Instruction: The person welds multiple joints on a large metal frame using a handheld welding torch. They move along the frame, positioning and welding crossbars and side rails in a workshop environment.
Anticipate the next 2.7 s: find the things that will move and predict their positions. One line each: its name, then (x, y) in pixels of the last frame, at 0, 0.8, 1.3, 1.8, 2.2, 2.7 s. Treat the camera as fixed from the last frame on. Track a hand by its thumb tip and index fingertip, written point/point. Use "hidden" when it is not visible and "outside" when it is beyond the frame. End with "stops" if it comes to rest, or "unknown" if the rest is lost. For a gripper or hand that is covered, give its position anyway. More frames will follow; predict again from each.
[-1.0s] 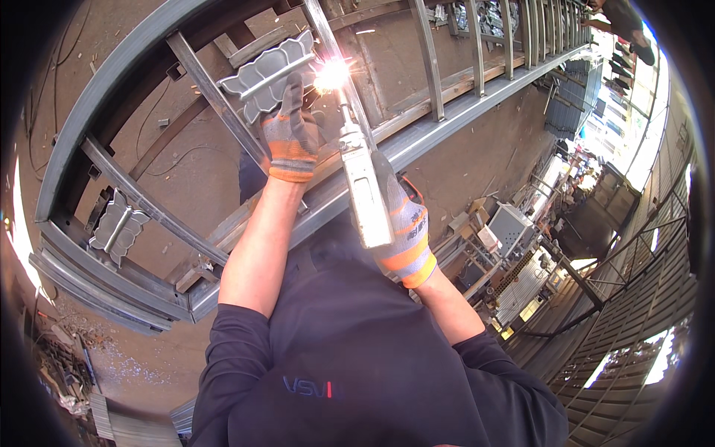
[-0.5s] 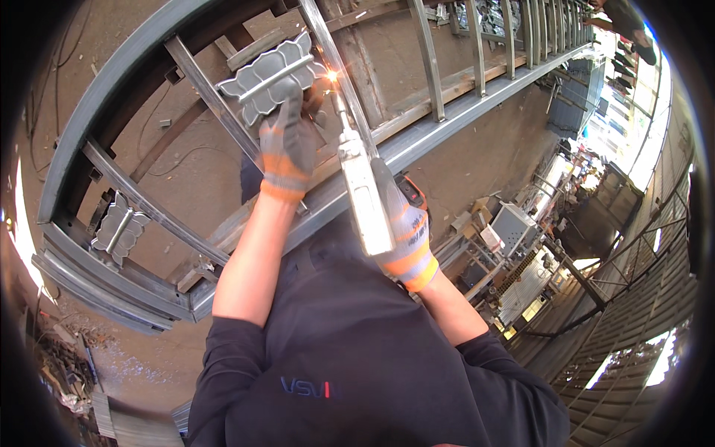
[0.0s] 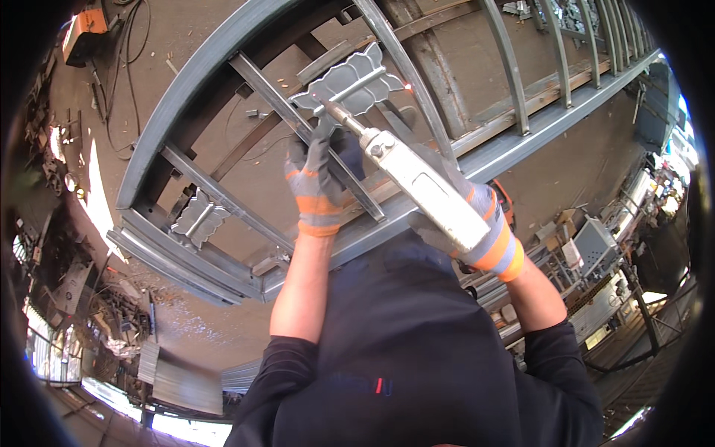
white handheld welding torch: (413, 179) (391, 173) (389, 176) (386, 179) (383, 187) (423, 208)
left hand: (321, 133)/(318, 121) (326, 141)/(325, 134) (321, 142)/(322, 134) (312, 143)/(312, 132) (319, 143)/(314, 133) (317, 138)/(321, 130)
right hand: (423, 225)/(414, 175) (408, 212)/(389, 158) (405, 214)/(387, 153) (403, 212)/(387, 148) (401, 218)/(382, 152) (432, 242)/(421, 177)

